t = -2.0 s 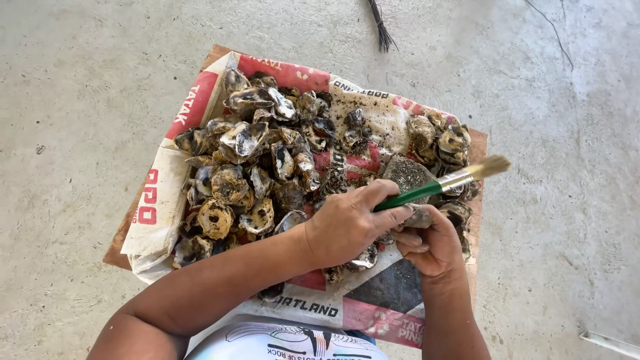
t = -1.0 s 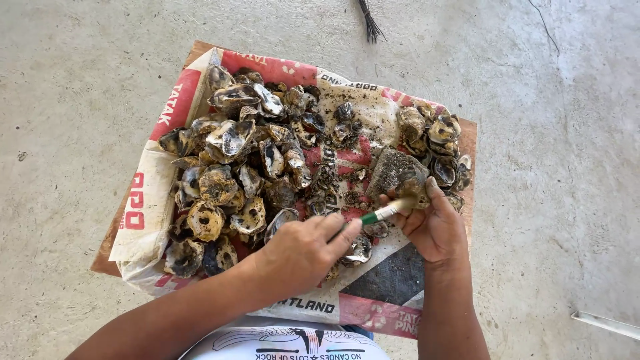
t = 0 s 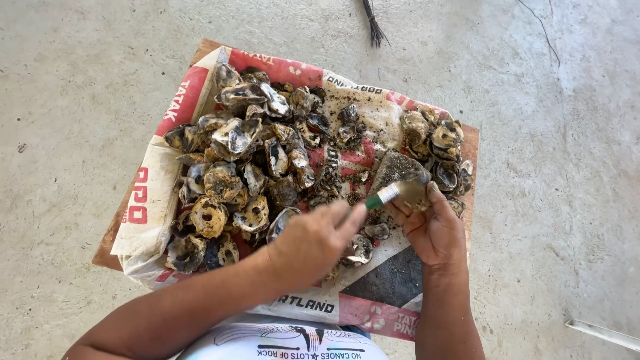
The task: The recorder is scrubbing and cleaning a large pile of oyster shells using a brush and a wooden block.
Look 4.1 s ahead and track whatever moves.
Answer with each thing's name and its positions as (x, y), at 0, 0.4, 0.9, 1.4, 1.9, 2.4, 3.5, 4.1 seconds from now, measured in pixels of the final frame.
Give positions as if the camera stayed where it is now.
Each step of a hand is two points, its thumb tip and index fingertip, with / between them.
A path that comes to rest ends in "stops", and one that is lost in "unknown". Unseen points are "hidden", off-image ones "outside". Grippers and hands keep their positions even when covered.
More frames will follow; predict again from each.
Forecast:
green-handled paintbrush: (378, 199) (363, 185) (381, 219) (357, 180) (350, 173) (384, 228) (294, 208) (271, 217)
dark brown oyster shell: (413, 193) (416, 192) (422, 201) (415, 192) (416, 185) (414, 189) (477, 167) hidden
left hand: (336, 226)/(358, 204) (328, 221)/(347, 190) (339, 241)/(362, 219) (325, 212)/(339, 189) (323, 206)/(335, 179) (344, 252)/(364, 228) (268, 244)/(275, 222) (254, 251)/(260, 228)
right hand: (435, 185)/(409, 178) (441, 183)/(416, 176) (444, 186)/(417, 176) (440, 185)/(413, 170) (410, 199)/(411, 176) (436, 190)/(407, 175) (467, 177)/(472, 167) (436, 174)/(452, 154)

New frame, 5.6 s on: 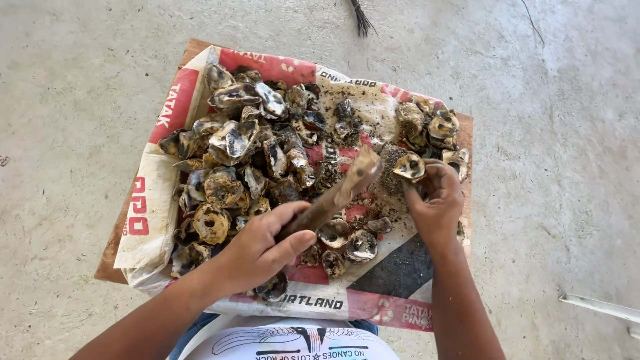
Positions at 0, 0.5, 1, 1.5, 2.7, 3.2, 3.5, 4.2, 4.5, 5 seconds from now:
wooden stick: (330, 202) (380, 175) (384, 176) (387, 178) (391, 180) (404, 179) (401, 182) (393, 180) (387, 189) (400, 185)
yellowish oyster shell with a hole: (409, 167) (416, 173) (409, 180) (409, 186) (412, 188) (412, 191) stops
left hand: (310, 238)/(316, 218) (371, 200)/(365, 183) (376, 202)/(367, 177) (375, 206)/(367, 183) (375, 209)/(368, 182) (382, 215)/(376, 179) (380, 215)/(375, 184) (375, 213)/(368, 180) (375, 215)/(366, 186) (380, 219)/(374, 186)
right hand: (408, 182)/(425, 165) (414, 192)/(432, 172) (402, 197)/(428, 173) (406, 199)/(417, 166) (398, 197)/(418, 177) (401, 198)/(418, 178) stops

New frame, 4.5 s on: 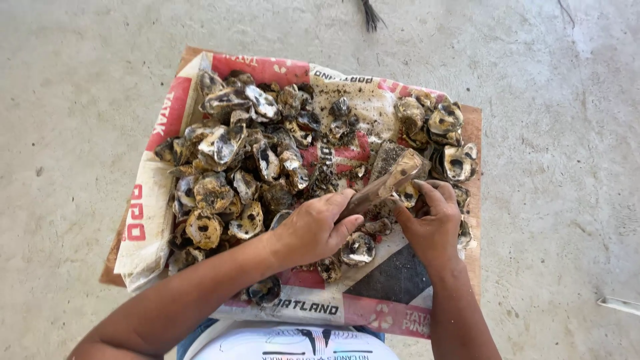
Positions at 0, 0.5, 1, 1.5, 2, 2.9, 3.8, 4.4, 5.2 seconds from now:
green-handled paintbrush: (249, 280) (249, 280) (249, 280) (249, 280) (249, 280) (249, 280) (279, 258) (344, 190) (370, 197)
wooden stick: (374, 192) (386, 188) (376, 192) (381, 187) (376, 194) (332, 180) (285, 179) stops
yellowish oyster shell with a hole: (406, 193) (406, 195) (407, 193) (406, 193) (408, 195) (408, 193) (403, 187) (410, 168) (412, 173)
left hand: (360, 220)/(353, 190) (364, 224)/(360, 190) (362, 221)/(355, 192) (362, 221)/(355, 190) (361, 223)/(354, 193) (315, 216)/(310, 183) (271, 274)/(273, 241) (333, 213)/(335, 196) (345, 224)/(360, 199)
right hand: (394, 203)/(414, 182) (396, 202)/(413, 181) (395, 201)/(414, 180) (397, 203)/(414, 181) (396, 204)/(414, 182) (394, 205)/(423, 186) (434, 186)/(415, 169) (434, 173)/(421, 155) (442, 176)/(422, 162)

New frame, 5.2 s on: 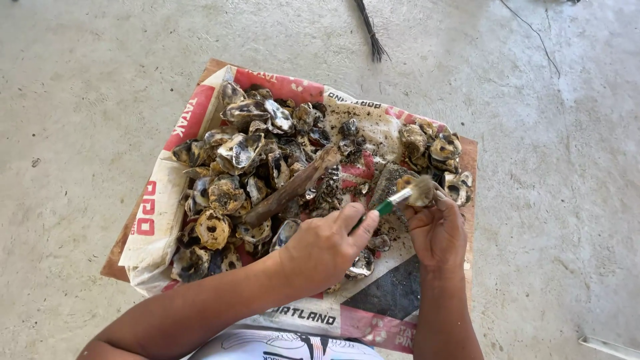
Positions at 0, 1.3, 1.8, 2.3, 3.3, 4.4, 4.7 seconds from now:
green-handled paintbrush: (386, 206) (398, 223) (376, 209) (393, 215) (377, 190) (391, 200) (392, 211)
left hand: (353, 232)/(371, 209) (369, 252)/(381, 227) (350, 238)/(362, 213) (366, 247)/(378, 220) (348, 226)/(360, 198) (359, 239)/(384, 219) (369, 246)/(389, 231)
right hand: (443, 196)/(425, 181) (448, 201)/(435, 183) (443, 201)/(426, 183) (445, 196)/(429, 183) (447, 190)/(426, 181) (439, 188)/(416, 184) (438, 186)/(411, 184)

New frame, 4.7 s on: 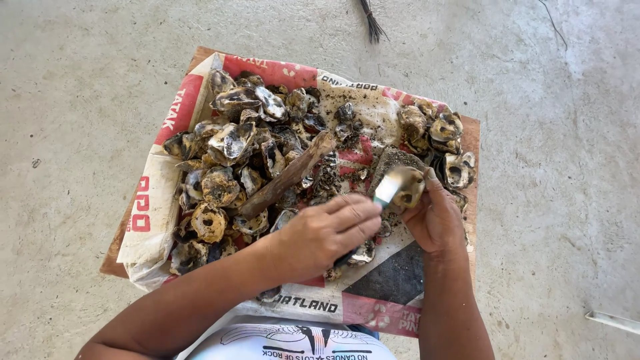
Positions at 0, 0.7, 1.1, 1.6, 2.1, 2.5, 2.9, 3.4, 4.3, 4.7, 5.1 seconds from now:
green-handled paintbrush: (380, 201) (383, 204) (381, 190) (359, 212) (369, 219) (365, 214) (359, 193) (365, 194) (365, 195) (361, 190) (346, 180)
yellowish oyster shell with a hole: (407, 188) (406, 188) (409, 193) (404, 187) (405, 174) (401, 180) (395, 189) (398, 187) (409, 187) (404, 191) (403, 194)
left hand: (360, 237)/(380, 221) (360, 240)/(382, 225) (365, 230)/(379, 210) (357, 236)/(360, 214) (369, 244)/(371, 230) (364, 228)/(364, 213) (366, 213)/(364, 197) (366, 216)/(363, 196) (368, 214)/(369, 200) (366, 211)/(364, 193) (347, 194)/(345, 179)
right hand: (433, 172)/(406, 171) (434, 174)/(409, 172) (434, 172)/(407, 170) (409, 203)/(409, 162) (413, 195)/(415, 158) (415, 201)/(411, 165) (399, 205)/(409, 165) (403, 203)/(417, 162) (424, 197)/(419, 166) (419, 198)/(415, 172) (419, 200)/(412, 175)

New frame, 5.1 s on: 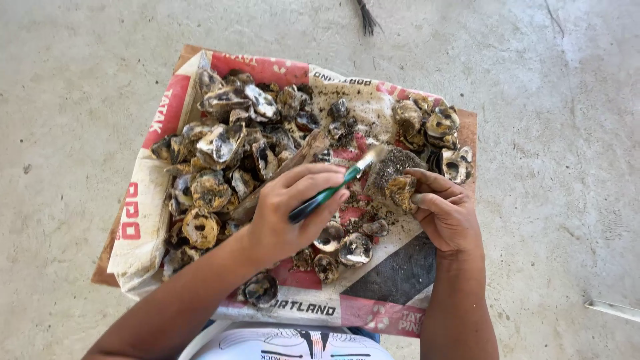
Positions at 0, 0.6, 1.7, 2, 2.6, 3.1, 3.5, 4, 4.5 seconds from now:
green-handled paintbrush: (342, 181) (356, 194) (360, 193) (369, 204) (386, 209) (374, 242) (319, 247) (286, 257) (234, 265)
yellowish oyster shell with a hole: (402, 192) (396, 179) (408, 175) (412, 175) (407, 171) (409, 169) (498, 157) hidden hidden
left hand: (344, 195)/(341, 180) (360, 211)/(361, 195) (362, 208)/(358, 193) (370, 227)/(370, 210) (377, 247)/(384, 229) (374, 267)/(375, 254) (317, 273)/(318, 251) (283, 278)/(283, 259) (233, 289)/(230, 267)
right hand: (418, 198)/(412, 172) (393, 189)/(401, 163) (413, 186)/(414, 162) (424, 183)/(417, 161) (429, 178)/(421, 162) (430, 176)/(424, 161) (501, 170)/(512, 157) (423, 180)/(439, 162) (316, 178)/(311, 154)

